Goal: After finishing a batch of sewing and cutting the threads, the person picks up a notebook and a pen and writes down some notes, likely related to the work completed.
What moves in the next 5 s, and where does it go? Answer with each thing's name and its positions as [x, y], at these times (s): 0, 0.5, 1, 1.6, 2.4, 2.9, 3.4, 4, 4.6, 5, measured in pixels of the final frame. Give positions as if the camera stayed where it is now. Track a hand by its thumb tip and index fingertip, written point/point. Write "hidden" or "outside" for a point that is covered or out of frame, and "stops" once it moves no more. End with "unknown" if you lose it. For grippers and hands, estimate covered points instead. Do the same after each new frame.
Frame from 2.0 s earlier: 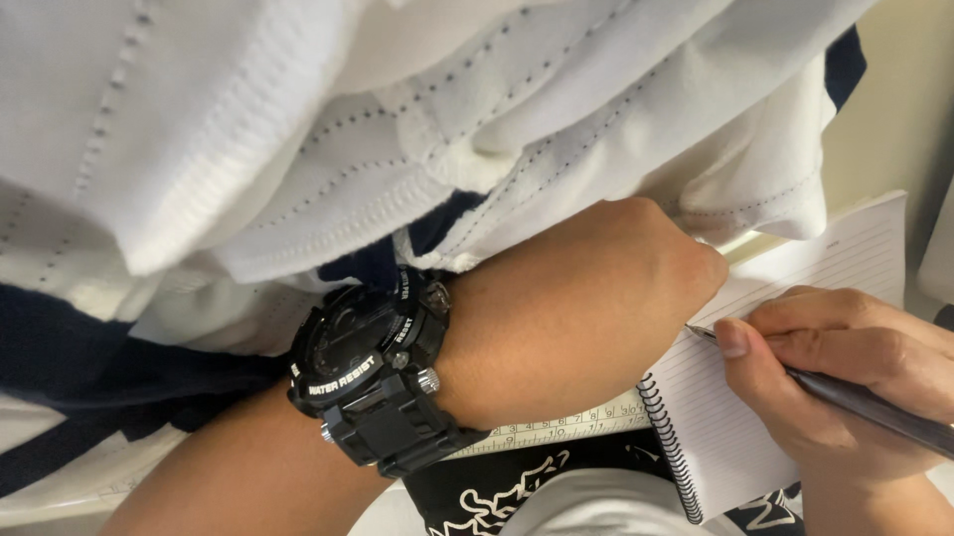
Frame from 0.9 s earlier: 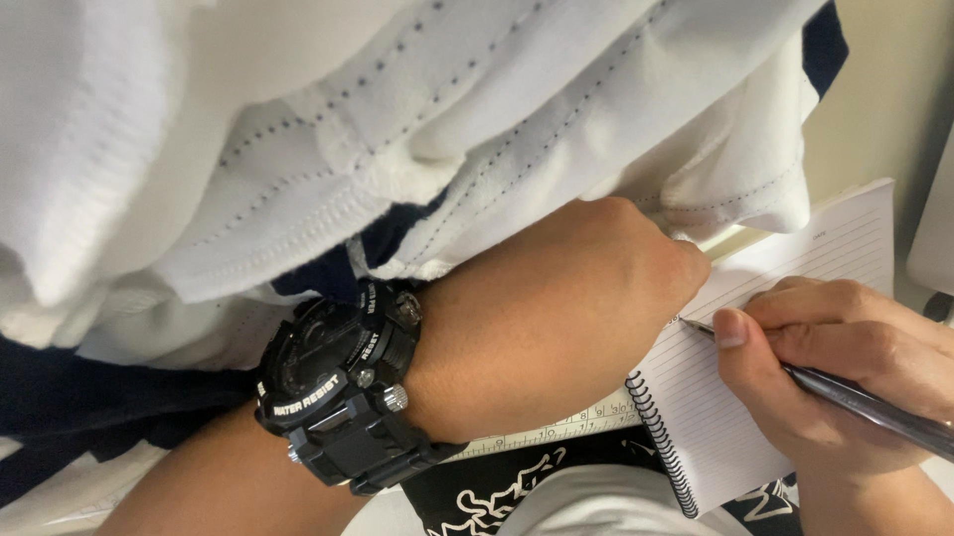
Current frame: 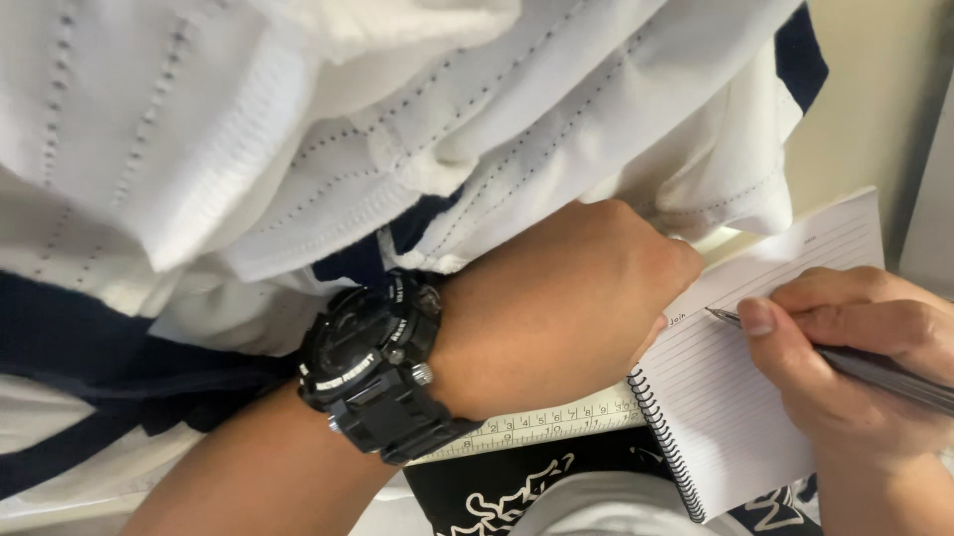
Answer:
dark ballpoint pen: [847, 362] [845, 368] [834, 369] [832, 366] [838, 365] [849, 359] [860, 355] [852, 350] [861, 352] [900, 346]
left hand: [646, 310]/[639, 317] [664, 312]/[646, 310] [659, 312]/[644, 312] [658, 305]/[645, 316] [648, 305]/[644, 319] [650, 304]/[645, 316] [656, 304]/[641, 316] [629, 305]/[643, 316] stops
right hand: [748, 307]/[805, 344] [736, 319]/[796, 352] [721, 313]/[780, 347] [722, 310]/[778, 349] [740, 305]/[796, 347] [753, 300]/[814, 342] [762, 298]/[822, 346] [752, 295]/[811, 339] [766, 291]/[825, 334] [804, 295]/[861, 330]

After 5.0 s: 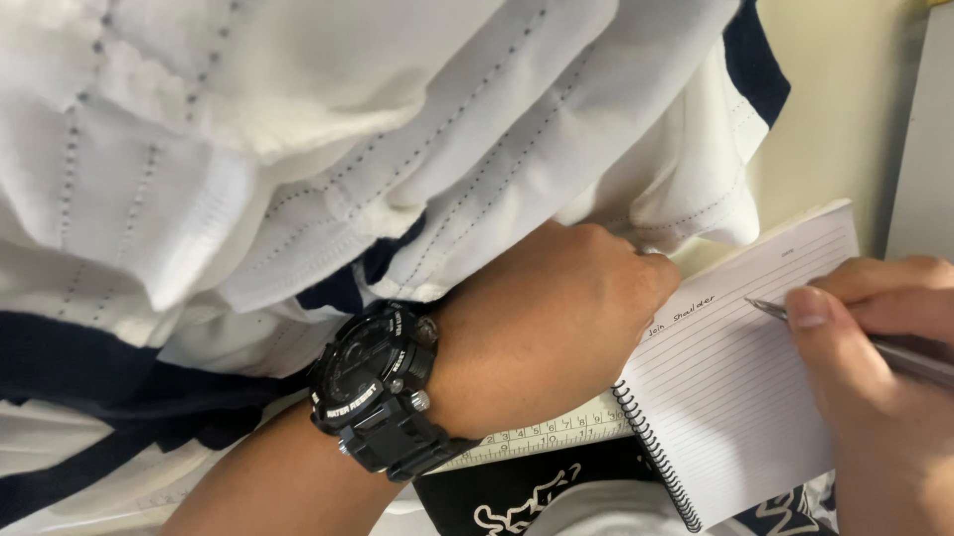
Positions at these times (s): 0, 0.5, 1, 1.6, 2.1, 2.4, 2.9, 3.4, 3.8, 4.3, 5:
dark ballpoint pen: [882, 348] [867, 340] [852, 350] [868, 337] [761, 414] [757, 415] [796, 395] [771, 416] stops
left hand: [614, 310]/[625, 324] [649, 313]/[624, 322] [644, 315]/[619, 322] [625, 316]/[617, 342] [615, 319]/[622, 336] [617, 322]/[623, 334] [611, 310]/[626, 332] [606, 319]/[625, 333] [601, 321]/[621, 340] [596, 321]/[624, 332] [606, 321]/[623, 333]
right hand: [788, 300]/[844, 333] [769, 288]/[814, 332] [747, 290]/[806, 334] [775, 294]/[824, 316] [646, 357]/[686, 385] [643, 352]/[679, 380] [702, 366]/[738, 371] [667, 383]/[715, 394] [658, 373]/[704, 388] [658, 376]/[704, 390] [664, 365]/[709, 386]

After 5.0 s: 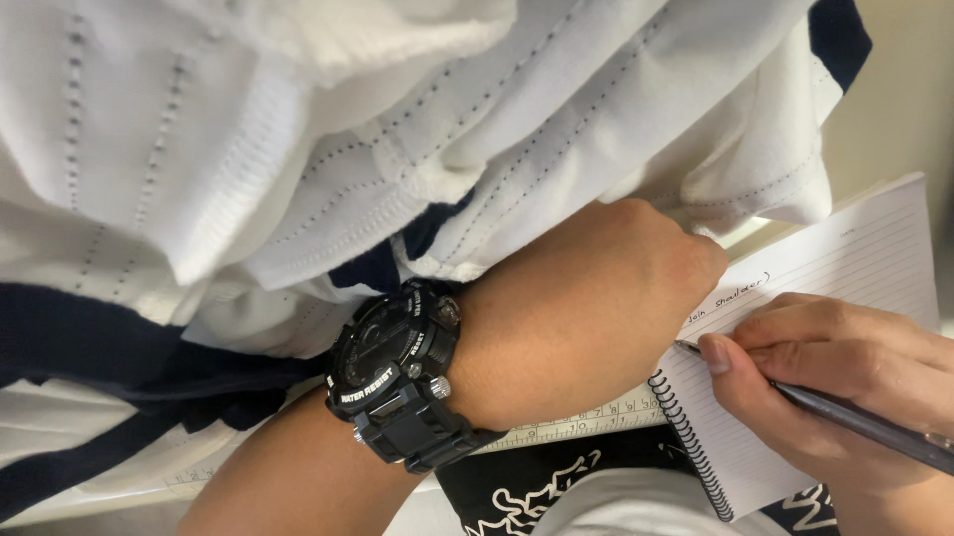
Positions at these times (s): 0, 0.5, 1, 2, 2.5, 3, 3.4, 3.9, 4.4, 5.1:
dark ballpoint pen: [823, 406] [833, 397] [823, 399] [828, 402] [860, 394] outside outside [848, 495] [823, 498] [794, 439]
spiral notebook: [797, 350] [802, 349] [800, 348] [802, 348] [816, 351] [937, 511] [724, 340] [575, 258] [564, 250] [604, 268]
left hand: [645, 303]/[663, 316] [641, 303]/[663, 319] [644, 304]/[663, 320] [646, 302]/[663, 313] [648, 300]/[667, 317] [788, 388]/[768, 376] [610, 299]/[606, 285] [501, 228]/[491, 201] [494, 219]/[484, 203] [555, 249]/[540, 235]
right hand: [707, 351]/[758, 374] [730, 350]/[779, 374] [710, 347]/[764, 364] [715, 346]/[765, 374] [746, 341]/[797, 378] [879, 448]/[916, 486] outside [819, 493]/[821, 499] [789, 491]/[796, 502] [778, 445]/[772, 459]

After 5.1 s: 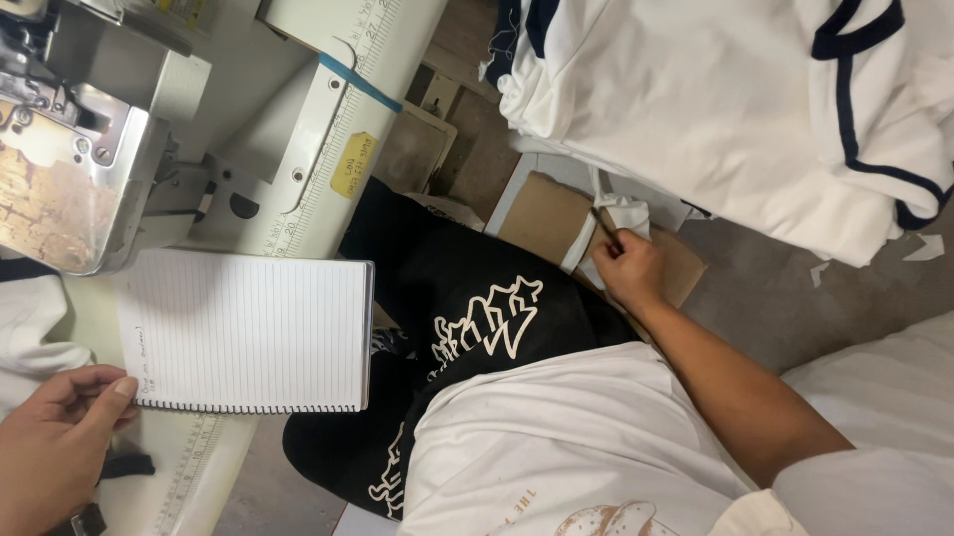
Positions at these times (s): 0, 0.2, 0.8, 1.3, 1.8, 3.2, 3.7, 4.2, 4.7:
dark ballpoint pen: [610, 234] [624, 229] [555, 238] [637, 210] [652, 208] [148, 356] [165, 373] [183, 368] [188, 361]
spiral notebook: [246, 331] [251, 329] [251, 328] [253, 327] [254, 328] [133, 360] [132, 364] stops
white fabric scrap: [614, 231] [615, 235] [591, 217] [585, 236] [590, 237] hidden hidden hidden hidden
left hand: [128, 385]/[127, 383] [130, 385]/[130, 386] [132, 387]/[132, 390] [134, 386]/[131, 389] [135, 387]/[133, 389] [128, 382]/[131, 388] [136, 396]/[149, 394] [146, 401]/[149, 397] [148, 401]/[147, 398]
right hand: [605, 250]/[614, 265] [608, 246]/[618, 257] [559, 260]/[549, 234] [611, 232]/[623, 236] [626, 230]/[640, 240] [158, 372]/[150, 361] [172, 387]/[177, 380] [188, 376]/[198, 376] [192, 369]/[205, 370]

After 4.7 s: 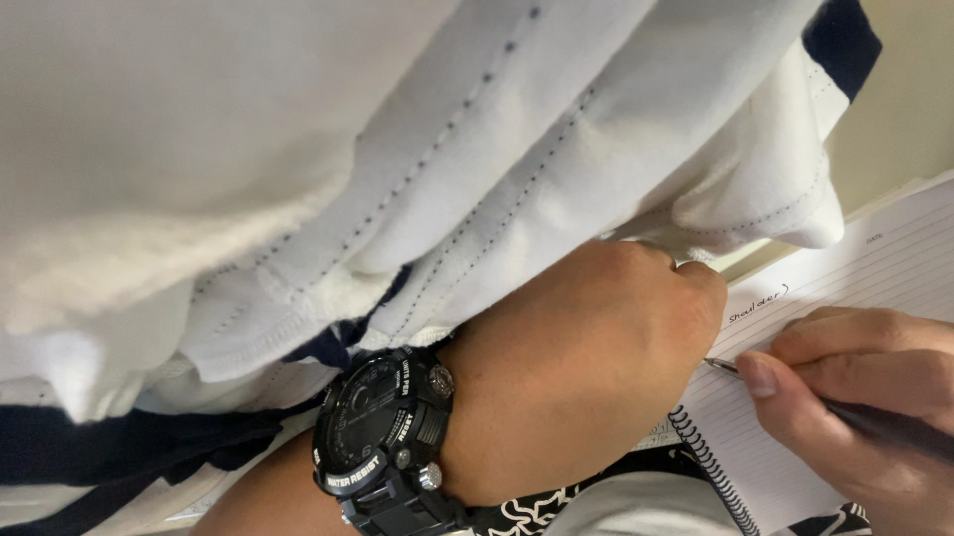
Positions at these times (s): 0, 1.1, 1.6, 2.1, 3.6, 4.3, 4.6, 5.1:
dark ballpoint pen: [850, 417] [854, 417] [851, 416] [848, 423] [879, 396] [860, 409] stops
left hand: [649, 351]/[661, 351] [637, 344]/[657, 345] [636, 348]/[658, 348] [643, 338]/[655, 361] [637, 343]/[652, 353] [632, 343]/[648, 367] stops
right hand: [745, 373]/[753, 389] [741, 367]/[754, 388] [741, 364]/[750, 379] [739, 360]/[774, 410] [782, 354]/[795, 381] [758, 364]/[762, 367] [759, 358]/[771, 379] [763, 363]/[771, 376]

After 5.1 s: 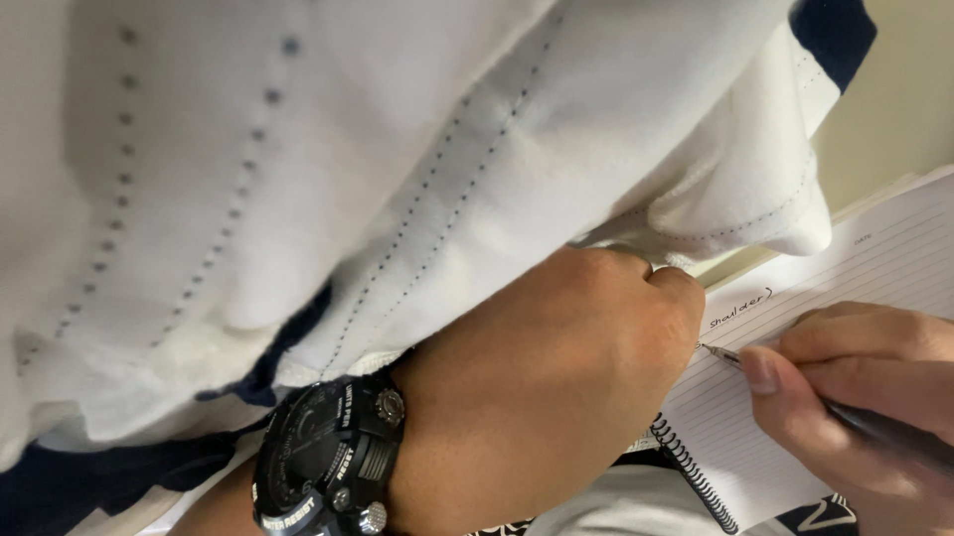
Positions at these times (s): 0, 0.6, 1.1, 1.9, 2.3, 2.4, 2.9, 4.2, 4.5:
dark ballpoint pen: [850, 415] [855, 414] [853, 415] [889, 416] [933, 392] [928, 390] outside [840, 428] [905, 434]
spiral notebook: [817, 372] [821, 373] [819, 372] [821, 378] [815, 382] [813, 380] [853, 407] [674, 334] [756, 375]
left hand: [611, 350]/[627, 374] [613, 349]/[631, 370] [608, 347]/[627, 372] [612, 340]/[623, 355] [618, 333]/[631, 352] [657, 333]/[631, 346] [667, 325]/[626, 321] [627, 315]/[582, 319] [617, 341]/[565, 352]
right hand: [750, 370]/[758, 383] [754, 359]/[761, 372] [750, 360]/[770, 395] [768, 367]/[804, 382] [833, 329]/[835, 362] [825, 331]/[838, 358] outside [816, 433]/[823, 423] [888, 438]/[889, 417]

